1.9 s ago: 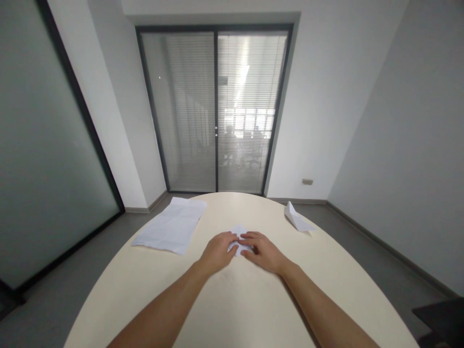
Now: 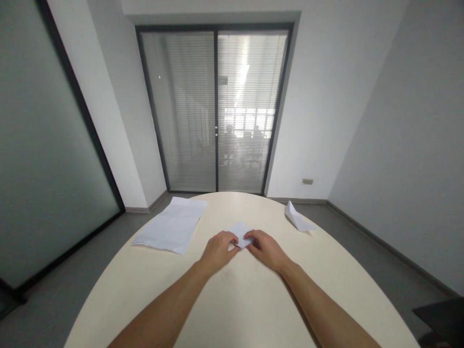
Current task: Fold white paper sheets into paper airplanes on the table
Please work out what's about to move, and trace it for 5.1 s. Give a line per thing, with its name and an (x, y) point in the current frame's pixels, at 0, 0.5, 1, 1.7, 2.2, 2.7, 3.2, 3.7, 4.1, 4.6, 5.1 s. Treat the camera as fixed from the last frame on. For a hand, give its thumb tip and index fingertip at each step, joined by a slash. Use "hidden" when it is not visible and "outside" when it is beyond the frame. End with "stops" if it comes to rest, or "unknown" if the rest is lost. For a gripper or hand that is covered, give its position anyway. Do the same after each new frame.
left hand: (239, 248)/(239, 244) (242, 249)/(237, 236) (240, 251)/(238, 241) (241, 252)/(241, 250) (241, 246)/(244, 246) (239, 245)/(244, 245) (238, 243)/(240, 246) (232, 238)/(236, 239) (230, 235)/(232, 235) (228, 239)/(231, 229) (228, 240)/(232, 230)
right hand: (250, 246)/(245, 239) (245, 250)/(242, 239) (247, 248)/(240, 239) (247, 252)/(241, 240) (244, 248)/(240, 242) (245, 245)/(239, 243) (244, 246)/(241, 245) (247, 239)/(244, 244) (250, 236)/(246, 237) stops

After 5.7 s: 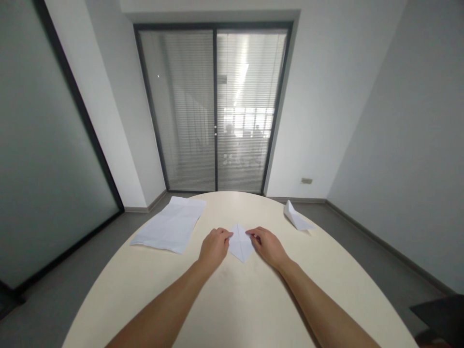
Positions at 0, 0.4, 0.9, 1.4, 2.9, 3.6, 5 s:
left hand: (227, 239)/(233, 235) (227, 238)/(233, 236) (228, 238)/(233, 236) (229, 240)/(233, 236) (230, 240)/(234, 237) (232, 241)/(237, 239) (243, 258)/(244, 240)
right hand: (253, 237)/(246, 234) (253, 237)/(246, 234) (253, 237)/(246, 234) (252, 237)/(246, 235) (250, 240)/(246, 238) (246, 245)/(239, 235) (248, 239)/(247, 235)

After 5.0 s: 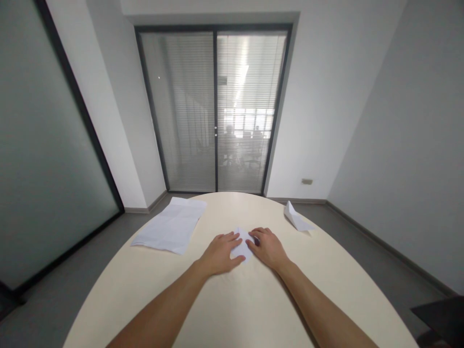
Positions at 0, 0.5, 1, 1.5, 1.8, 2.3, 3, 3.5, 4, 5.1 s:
folded white paper: (242, 246) (243, 245) (242, 246) (241, 245) (242, 245) (242, 243) (239, 236) (240, 233) (240, 240) (237, 244)
left hand: (244, 259)/(244, 241) (246, 265)/(244, 241) (245, 263)/(243, 241) (240, 256)/(241, 240) (242, 260)/(241, 240) (242, 260)/(241, 238) (228, 242)/(236, 233) (230, 231)/(231, 230) (224, 234)/(231, 232) (225, 238)/(233, 236)
right hand: (248, 240)/(248, 236) (250, 240)/(248, 237) (250, 242)/(246, 236) (250, 247)/(241, 236) (250, 241)/(245, 234) (258, 243)/(244, 232) (253, 233)/(247, 231) (253, 229)/(248, 226) (253, 231)/(247, 227) (243, 244)/(238, 242)

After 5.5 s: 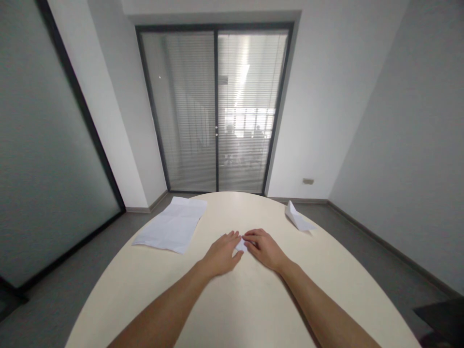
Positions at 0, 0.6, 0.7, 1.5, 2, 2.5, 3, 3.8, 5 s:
folded white paper: (241, 246) (243, 243) (243, 243) (243, 242) (243, 239) (242, 241) (243, 240) (240, 231) (241, 230)
left hand: (242, 252)/(243, 238) (238, 252)/(241, 237) (237, 252)/(241, 236) (236, 249)/(243, 237) (239, 244)/(243, 237) (236, 238)/(241, 236) (237, 244)/(242, 233) (233, 231)/(229, 225) (239, 236)/(241, 222)
right hand: (246, 242)/(240, 240) (251, 238)/(247, 237) (250, 239)/(245, 237) (245, 246)/(243, 237) (245, 243)/(246, 239) (249, 238)/(246, 234) (247, 245)/(243, 231) (247, 237)/(245, 234) (244, 240)/(240, 222)

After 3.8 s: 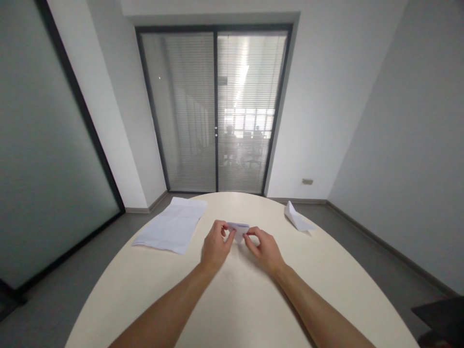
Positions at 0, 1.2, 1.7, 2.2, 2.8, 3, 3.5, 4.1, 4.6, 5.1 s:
folded white paper: (239, 231) (240, 230) (239, 230) (240, 233) (242, 234) (241, 233) (242, 237) (239, 246) stops
left hand: (232, 231)/(228, 225) (238, 236)/(240, 222) (237, 235)/(238, 219) (238, 237)/(237, 219) (230, 239)/(243, 227) (229, 236)/(240, 229) (236, 240)/(239, 236) (242, 252)/(242, 238) stops
right hand: (246, 237)/(244, 235) (242, 240)/(239, 222) (243, 239)/(240, 221) (245, 240)/(239, 224) (254, 237)/(242, 227) (253, 234)/(243, 227) (248, 237)/(241, 234) (245, 248)/(237, 238) (246, 246)/(239, 239) (244, 248)/(235, 239)

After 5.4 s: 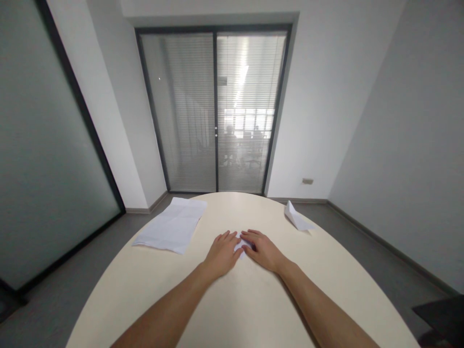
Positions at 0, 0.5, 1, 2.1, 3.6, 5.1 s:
folded white paper: (240, 245) (241, 245) (240, 248) (242, 238) (234, 231) (243, 240)
left hand: (241, 248)/(242, 240) (237, 246)/(237, 233) (234, 237)/(237, 232) (238, 234)/(242, 233) (213, 222)/(214, 223) (237, 240)/(243, 224)
right hand: (245, 247)/(237, 238) (245, 253)/(238, 234) (245, 250)/(238, 233) (248, 237)/(244, 235) (253, 230)/(256, 235) (247, 235)/(244, 235)

